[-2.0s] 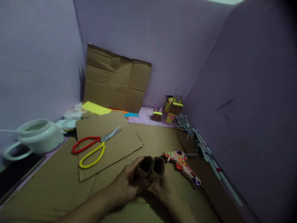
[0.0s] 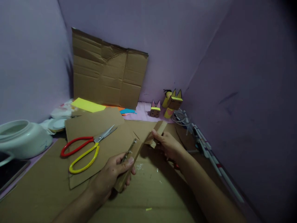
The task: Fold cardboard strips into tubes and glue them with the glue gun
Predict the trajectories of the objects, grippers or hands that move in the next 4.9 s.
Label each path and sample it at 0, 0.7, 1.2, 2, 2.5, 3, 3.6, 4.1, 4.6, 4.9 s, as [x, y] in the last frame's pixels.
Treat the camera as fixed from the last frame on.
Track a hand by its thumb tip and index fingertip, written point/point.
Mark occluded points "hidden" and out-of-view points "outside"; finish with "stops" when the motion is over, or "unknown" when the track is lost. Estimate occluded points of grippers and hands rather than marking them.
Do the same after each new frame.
folded cardboard tube: [129, 164] [127, 160] [140, 175] [143, 180] [142, 176] [142, 173] [137, 171] [134, 171] [135, 170] [133, 173]
colorful patterned glue gun: [175, 164] [175, 164] [175, 164] [175, 164] [175, 164] [176, 159] [170, 185] [164, 185] [158, 186] [155, 186]
left hand: [136, 157]/[134, 168] [132, 155]/[131, 163] [143, 188]/[145, 173] [136, 179]/[141, 173] [130, 183]/[135, 168] [132, 180]/[135, 167] [131, 179]/[132, 162] [128, 182]/[133, 160] [127, 183]/[133, 159] [130, 182]/[132, 159]
right hand: [150, 131]/[150, 137] [151, 129]/[150, 129] [152, 168]/[150, 152] [153, 178]/[150, 173] [175, 164]/[172, 160] [177, 166]/[180, 168] [168, 201]/[162, 184] unknown

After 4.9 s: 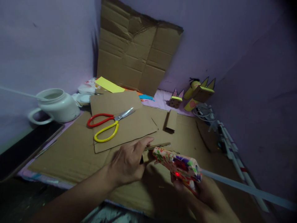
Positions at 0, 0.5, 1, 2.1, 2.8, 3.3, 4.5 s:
folded cardboard tube: [151, 152] [154, 153] [154, 152] [157, 151] [158, 151] [157, 153] [157, 156]
colorful patterned glue gun: [180, 167] [185, 162] [189, 158] [194, 156] [196, 152] hidden [196, 149]
left hand: [147, 159]/[153, 140] [150, 159]/[153, 140] [147, 159]/[152, 139] [146, 158]/[151, 139] [146, 157]/[151, 140] [148, 158]/[154, 149] [145, 160]/[151, 156]
right hand: [173, 180]/[163, 164] [177, 174]/[171, 163] [183, 170]/[177, 160] [188, 166]/[184, 162] [191, 160]/[188, 157] unknown

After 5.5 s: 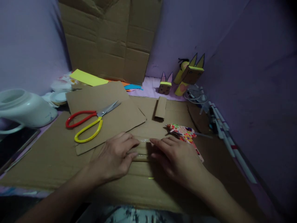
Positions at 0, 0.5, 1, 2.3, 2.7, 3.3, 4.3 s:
folded cardboard tube: [144, 151] [143, 152] [136, 144] [148, 167] stops
left hand: [135, 153]/[140, 146] [135, 157]/[142, 147] [133, 153]/[134, 138] [139, 173]/[146, 160] [141, 169]/[145, 163] [137, 167]/[141, 169] [145, 169]/[145, 170]
right hand: [154, 154]/[151, 146] [152, 160]/[148, 148] [161, 163]/[167, 143] [159, 177]/[156, 159] [160, 175]/[151, 160] [163, 173]/[153, 158] [162, 173]/[154, 159]

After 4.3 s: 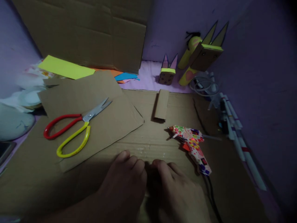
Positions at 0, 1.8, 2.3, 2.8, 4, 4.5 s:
folded cardboard tube: [148, 181] [148, 182] [148, 180] [150, 179] [146, 177] [152, 194]
left hand: [143, 184]/[143, 183] [133, 206]/[148, 189] unknown
right hand: [163, 189]/[153, 174] [167, 181]/[161, 176] [169, 212]/[159, 195] [168, 200]/[158, 188] unknown

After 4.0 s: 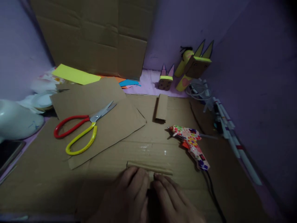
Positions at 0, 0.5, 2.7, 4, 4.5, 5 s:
folded cardboard tube: [150, 173] [157, 186] [132, 184] [141, 159] [145, 157] [150, 165]
left hand: [142, 195]/[151, 178] [118, 186]/[123, 172] [119, 188]/[128, 178] [124, 166]/[131, 163] [129, 163]/[133, 163] [132, 173]/[142, 166]

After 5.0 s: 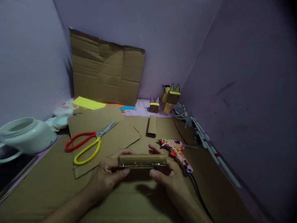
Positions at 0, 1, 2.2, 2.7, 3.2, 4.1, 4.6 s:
folded cardboard tube: [143, 162] [139, 161] [140, 165] [140, 163] [135, 159] [130, 157] [130, 158]
colorful patterned glue gun: [175, 149] [175, 149] [175, 149] [175, 149] [175, 147] [170, 164] [166, 166]
left hand: [130, 168]/[137, 164] [133, 166]/[137, 160] [132, 171]/[135, 170] [132, 169]/[137, 165] [127, 167]/[130, 159] [123, 166]/[129, 158] [124, 166]/[129, 157]
right hand: [150, 171]/[150, 155] [152, 167]/[151, 170] [155, 169]/[154, 175] [153, 167]/[152, 167] [173, 156]/[178, 158] [170, 183]/[169, 169] [164, 184]/[161, 169]

